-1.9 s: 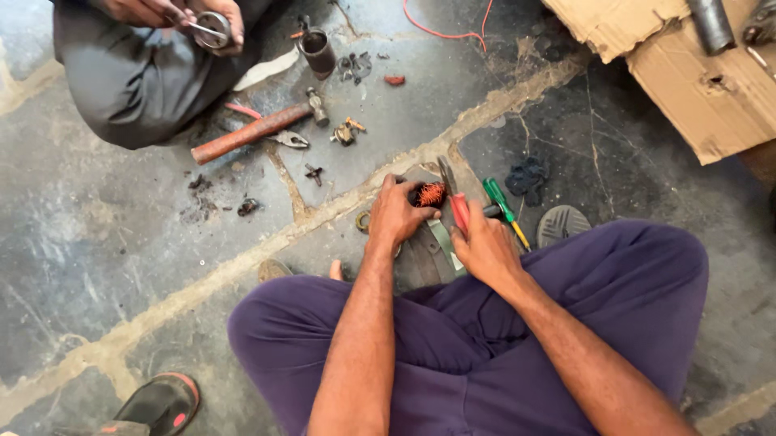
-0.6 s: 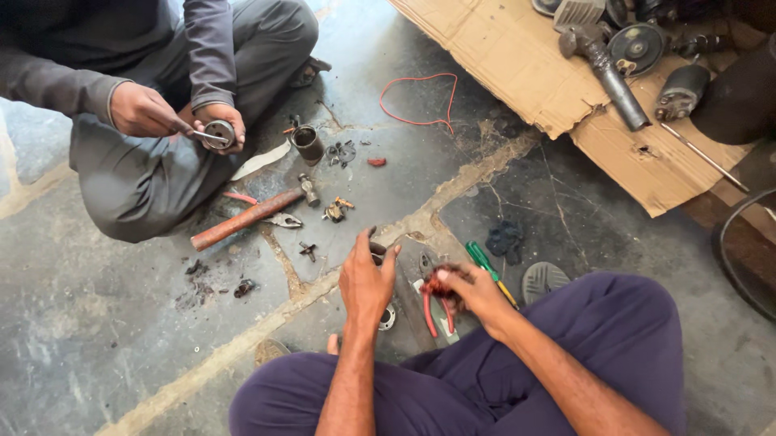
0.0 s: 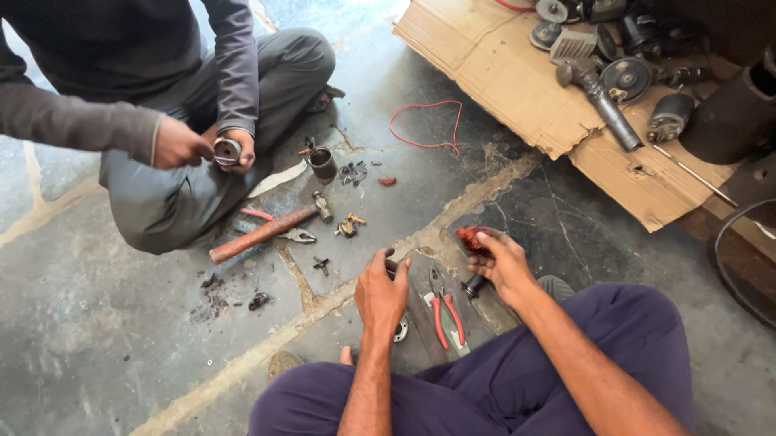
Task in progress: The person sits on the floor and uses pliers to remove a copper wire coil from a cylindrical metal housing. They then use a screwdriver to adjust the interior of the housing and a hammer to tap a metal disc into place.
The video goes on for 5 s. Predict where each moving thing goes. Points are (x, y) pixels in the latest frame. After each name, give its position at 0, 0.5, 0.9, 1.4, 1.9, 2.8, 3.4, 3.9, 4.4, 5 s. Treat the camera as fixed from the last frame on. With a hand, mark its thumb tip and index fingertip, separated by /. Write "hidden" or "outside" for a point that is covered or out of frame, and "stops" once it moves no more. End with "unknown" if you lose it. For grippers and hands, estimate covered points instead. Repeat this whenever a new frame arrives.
copper wire coil: (470, 237) (507, 136) hidden hidden hidden hidden hidden hidden hidden hidden
cylindrical metal housing: (392, 266) (394, 269) (395, 263) (387, 316) (387, 316) (416, 314) stops
black plastic spool: (474, 286) (474, 286) (474, 286) (474, 286) (460, 307) (422, 290) (425, 281) (419, 292) (419, 290) (382, 275)
green-handled screwdriver: (495, 288) (495, 288) (495, 288) (495, 288) (495, 288) (495, 288) (495, 288) (495, 288) (495, 288) (468, 274)
left hand: (406, 260)/(391, 251) (410, 260)/(395, 250) (410, 261)/(396, 252) (361, 274)/(356, 266) (397, 369)/(381, 311) (417, 331)/(412, 295) (419, 281)/(419, 268) (425, 284)/(424, 287) (424, 286)/(427, 292) (372, 267)/(383, 270)
right hand: (482, 237)/(477, 235) (530, 121)/(512, 127) (498, 217)/(495, 205) (498, 262)/(502, 250) (471, 291)/(472, 270) (448, 302)/(448, 266) (440, 297)/(444, 262) (439, 300)/(436, 279) (434, 303)/(440, 295) (456, 308)/(466, 279)

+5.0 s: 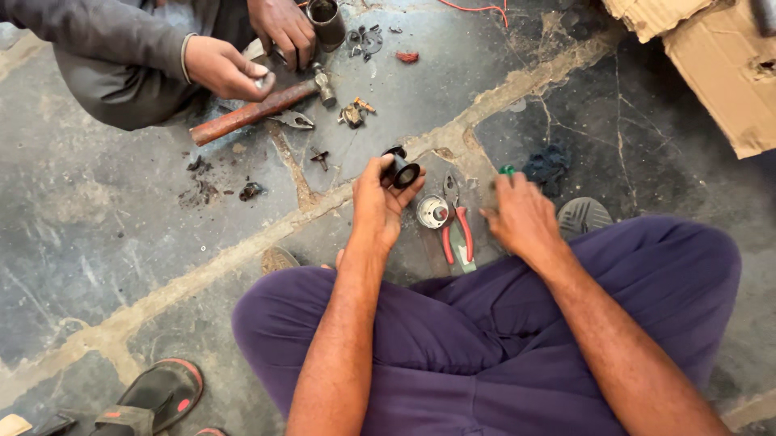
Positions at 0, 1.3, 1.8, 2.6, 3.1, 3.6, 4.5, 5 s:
green-handled screwdriver: (507, 173) (489, 200) (488, 199) (492, 196) (491, 197) (492, 195) (490, 194) (467, 205)
right hand: (482, 210)/(499, 178) (487, 202)/(517, 185) (493, 196)/(523, 180) (500, 189)/(529, 174) (500, 189)/(529, 174) (501, 188)/(530, 174) (501, 187)/(528, 174) (468, 205)/(489, 194)

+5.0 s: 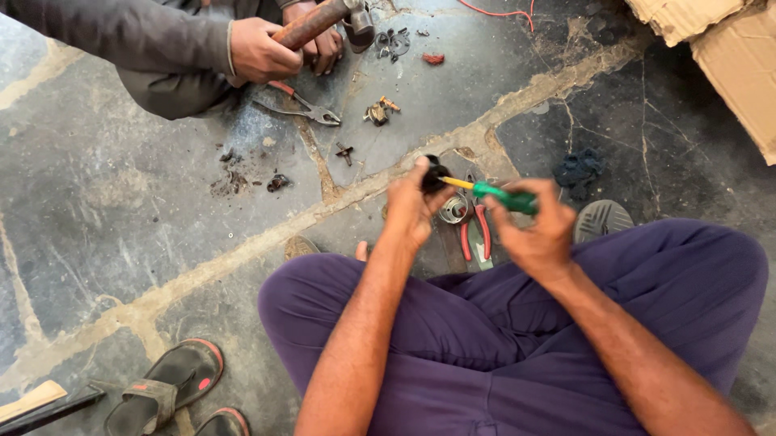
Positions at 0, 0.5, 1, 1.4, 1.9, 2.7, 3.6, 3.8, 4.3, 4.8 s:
cylindrical metal housing: (455, 208) (455, 208) (455, 208) (455, 208) (455, 208) (455, 208) (455, 208) (460, 206) (535, 176) (521, 184)
black plastic spool: (434, 174) (421, 162) (437, 160) (479, 184) (479, 182) hidden hidden hidden hidden hidden
green-handled screwdriver: (491, 193) (470, 207) (501, 205) (506, 220) stops
thin shiny metal sleeve: hidden (403, 145) (449, 151) (492, 186) (492, 186) (520, 174) (408, 164) (408, 166) (423, 179) (423, 171)
left hand: (417, 159)/(430, 166) (406, 148)/(421, 154) (451, 171)/(439, 143) (465, 198)/(480, 154) (463, 193)/(473, 158) (411, 206)/(405, 180) (411, 164)/(391, 163) (410, 170)/(393, 161) (412, 188)/(410, 167) (418, 179)/(407, 162)
right hand: (491, 200)/(512, 189) (476, 226)/(483, 207) (509, 220)/(517, 195) (492, 211)/(502, 170) (496, 205)/(499, 178) (529, 188)/(524, 163) (437, 244)/(454, 185) (445, 228)/(452, 183) (507, 190)/(538, 162) (436, 258)/(454, 213)

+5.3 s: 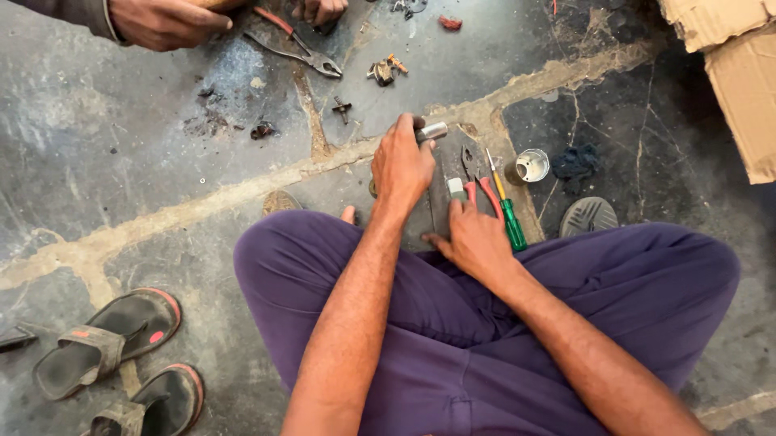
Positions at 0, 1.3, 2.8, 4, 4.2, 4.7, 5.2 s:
thin shiny metal sleeve: (432, 132) (441, 141) (442, 142) (446, 141) stops
long flat metal file: (440, 208) (512, 117) (513, 112) (491, 142) (504, 139) (490, 136) (473, 142)
left hand: (429, 141)/(418, 123) (432, 155)/(427, 140) (435, 154)/(431, 138) (434, 142)/(419, 137) (423, 154)/(446, 123) (440, 155)/(435, 139) (443, 152)/(436, 138)
right hand: (432, 236)/(460, 211) (500, 176)/(511, 162) (500, 180)/(506, 173) (489, 187)/(491, 182) (499, 180)/(495, 176) (493, 184)/(494, 182) (480, 189)/(490, 176)

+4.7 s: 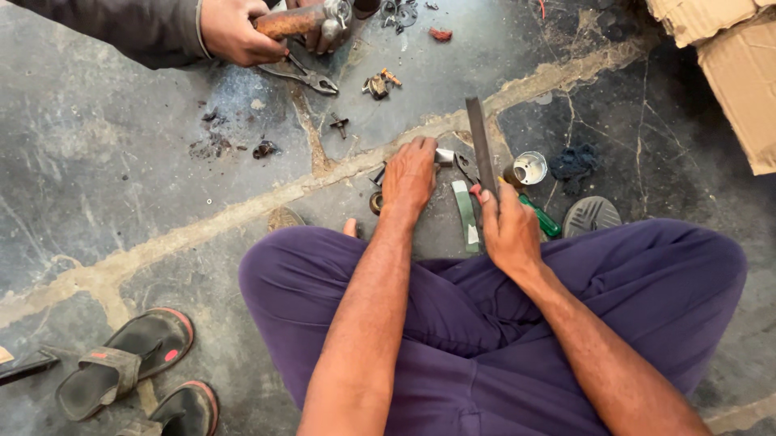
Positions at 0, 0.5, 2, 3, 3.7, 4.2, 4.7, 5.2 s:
long flat metal file: (481, 145) (466, 152) (483, 160) (495, 141) (495, 151) (497, 144) (516, 136) (489, 156)
left hand: (436, 165)/(431, 149) (440, 161)/(431, 147) (435, 162)/(425, 147) (435, 161)/(427, 148) (432, 163)/(423, 154) (426, 155)/(418, 140) (425, 159)/(421, 149) (422, 158)/(414, 147)
right hand: (489, 192)/(490, 190) (477, 196)/(486, 183) (492, 204)/(503, 200) (500, 200)/(505, 194) (489, 203)/(498, 191) (497, 203)/(501, 195) (501, 206)/(507, 191) (485, 209)/(492, 199)

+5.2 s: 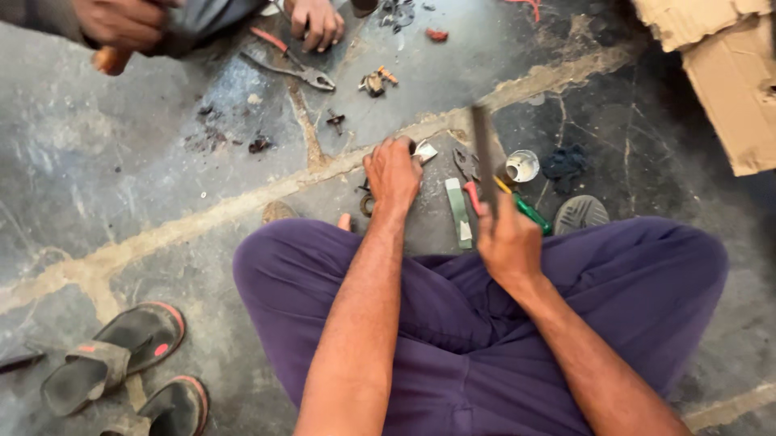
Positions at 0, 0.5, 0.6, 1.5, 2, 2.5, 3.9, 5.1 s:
long flat metal file: (485, 157) (499, 151) (503, 148) (485, 143) (483, 139) (511, 137) (457, 170) (455, 179)
left hand: (417, 159)/(410, 147) (415, 152)/(411, 141) (413, 163)/(423, 136) (432, 164)/(422, 155) (428, 168)/(420, 159) (430, 169)/(420, 160) (426, 167)/(417, 155) (424, 164)/(418, 149)
right hand: (480, 210)/(487, 200) (505, 194)/(507, 203) (507, 191)/(510, 201) (493, 203)/(501, 199) (486, 204)/(493, 198) (501, 213)/(508, 198) (475, 211)/(486, 210) (474, 209)/(487, 208)

